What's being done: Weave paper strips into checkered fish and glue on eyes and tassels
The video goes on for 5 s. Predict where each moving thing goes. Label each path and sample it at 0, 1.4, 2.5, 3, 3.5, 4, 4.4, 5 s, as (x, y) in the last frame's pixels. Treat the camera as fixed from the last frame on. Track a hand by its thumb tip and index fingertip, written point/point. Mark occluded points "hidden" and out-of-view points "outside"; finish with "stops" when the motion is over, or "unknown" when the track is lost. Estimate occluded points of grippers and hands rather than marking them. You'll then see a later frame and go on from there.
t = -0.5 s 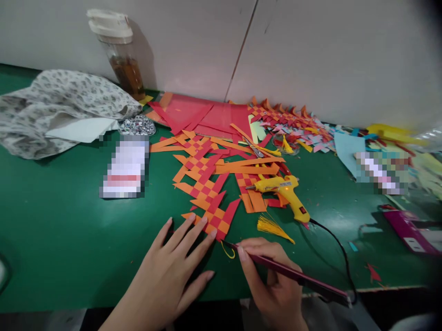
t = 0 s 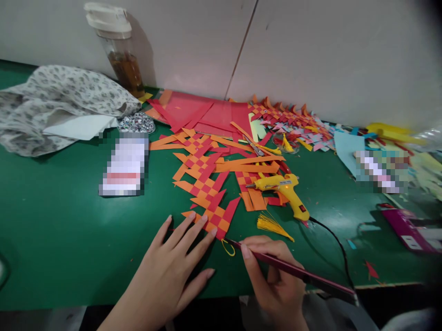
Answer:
pink craft knife: (294, 271) (292, 276) (291, 278) (289, 285) (288, 287) (288, 289) (299, 288) (286, 276)
right hand: (246, 252)/(249, 253) (243, 256)/(245, 257) (242, 255)/(244, 255) (243, 257)/(241, 258) (241, 258)/(242, 260) (240, 258)/(240, 259) (249, 257)/(251, 256) (241, 254)/(243, 252)

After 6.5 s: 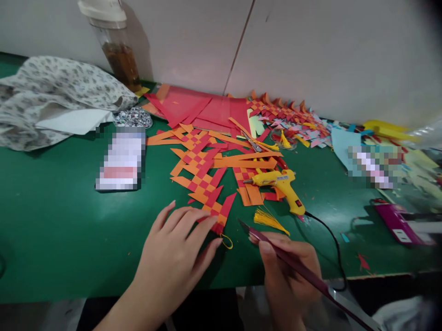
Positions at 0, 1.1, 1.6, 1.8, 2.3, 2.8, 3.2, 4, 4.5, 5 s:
pink craft knife: (305, 273) (307, 276) (308, 277) (308, 277) (310, 279) (290, 271) (287, 270) (287, 274) (291, 267) (296, 265)
left hand: (218, 234)/(218, 220) (170, 211)/(171, 190) (209, 238)/(210, 242) (202, 231)/(203, 235) (211, 239)/(209, 249) (201, 235)/(198, 247) (207, 238)/(205, 249) (206, 240)/(206, 250) (219, 245)/(222, 245) (213, 248)/(216, 242)
right hand: (260, 243)/(271, 247) (256, 245)/(269, 248) (256, 244)/(267, 247) (256, 245)/(267, 248) (256, 245)/(267, 254) (241, 244)/(252, 258) (239, 244)/(249, 258) (240, 245)/(248, 256) (242, 249)/(252, 258) (254, 247)/(263, 258)

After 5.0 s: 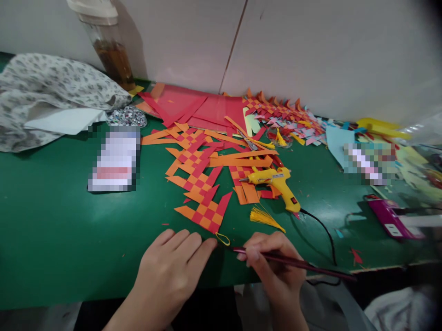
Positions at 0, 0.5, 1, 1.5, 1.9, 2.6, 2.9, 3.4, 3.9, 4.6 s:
pink craft knife: (290, 262) (289, 260) (285, 261) (290, 262) (287, 265) (286, 275) (289, 276) (279, 272) (278, 270) (281, 269)
left hand: (209, 247)/(211, 241) (216, 249)/(219, 240) (213, 248)/(214, 254) (202, 240)/(205, 244) (194, 235)/(195, 239) (201, 242)/(199, 252) (201, 242)/(198, 253) (200, 242)/(198, 253) (194, 243)/(198, 247) (206, 240)/(208, 241)
right hand: (250, 245)/(258, 256) (249, 245)/(258, 258) (244, 247)/(254, 260) (247, 245)/(257, 259) (240, 244)/(251, 261) (237, 248)/(247, 264) (240, 248)/(250, 263) (233, 248)/(239, 256) (232, 253)/(238, 257) (237, 255)/(243, 258)

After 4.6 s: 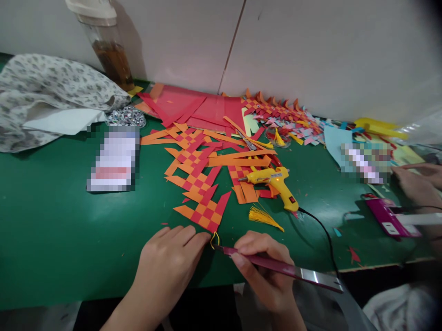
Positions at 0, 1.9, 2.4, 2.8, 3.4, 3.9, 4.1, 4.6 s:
pink craft knife: (279, 267) (234, 248) (230, 249) (233, 247) (237, 232) (238, 233) (236, 232) (234, 233)
red and orange woven paper fish: (195, 177) (195, 177) (191, 175) (189, 174) stops
left hand: (204, 239)/(207, 240) (126, 210)/(125, 198) (190, 227)/(206, 217) (190, 220)/(200, 218) (195, 215)/(198, 206) (198, 212)/(201, 207) (195, 209)/(201, 206) (192, 208)/(197, 207)
right hand: (236, 253)/(242, 256) (220, 223)/(216, 225) (207, 244)/(215, 235) (220, 238)/(221, 234) (214, 213)/(227, 220) (214, 211)/(228, 219) (212, 209)/(227, 216) (208, 208)/(225, 214)

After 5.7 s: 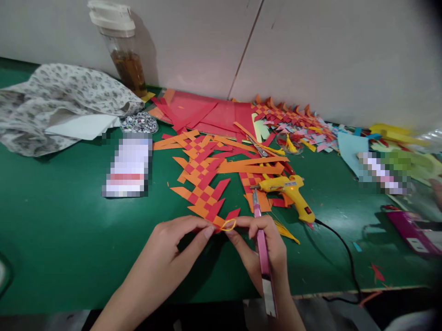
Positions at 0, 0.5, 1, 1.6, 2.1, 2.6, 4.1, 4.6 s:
pink craft knife: (263, 252) (264, 252) (265, 252) (264, 251) (262, 252) (264, 252) (264, 253) (278, 264)
left hand: (212, 228)/(220, 229) (213, 230)/(221, 235) (211, 233)/(219, 236) (210, 233)/(218, 233) (212, 232)/(216, 237) (215, 227)/(219, 232) (213, 233)/(219, 236) (213, 254)/(220, 249)
right hand: (229, 227)/(250, 241) (228, 227)/(252, 240) (227, 227)/(253, 240) (229, 227)/(251, 241) (227, 227)/(249, 240) (226, 228)/(251, 240) (228, 228)/(253, 243) (241, 241)/(264, 254)

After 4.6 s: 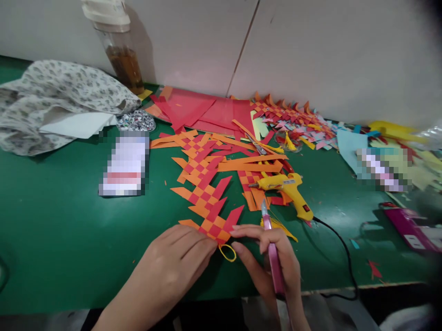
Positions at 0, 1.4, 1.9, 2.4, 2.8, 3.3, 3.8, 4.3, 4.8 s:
pink craft knife: (274, 262) (288, 266) (298, 259) (289, 261) (292, 266) (289, 264) (284, 259) (275, 244) (280, 244)
left hand: (209, 253)/(217, 247) (214, 260)/(218, 251) (216, 264)/(219, 255) (218, 264)/(219, 257) (220, 264)/(220, 257) (219, 263)/(220, 256) (219, 263)/(221, 256) (218, 258)/(220, 254) (215, 252)/(217, 248)
right hand: (238, 239)/(261, 252) (255, 234)/(258, 224) (244, 239)/(255, 249) (237, 240)/(246, 258) (238, 244)/(246, 260) (237, 242)/(245, 258) (234, 240)/(243, 256) (234, 234)/(243, 252) (241, 229)/(247, 248)

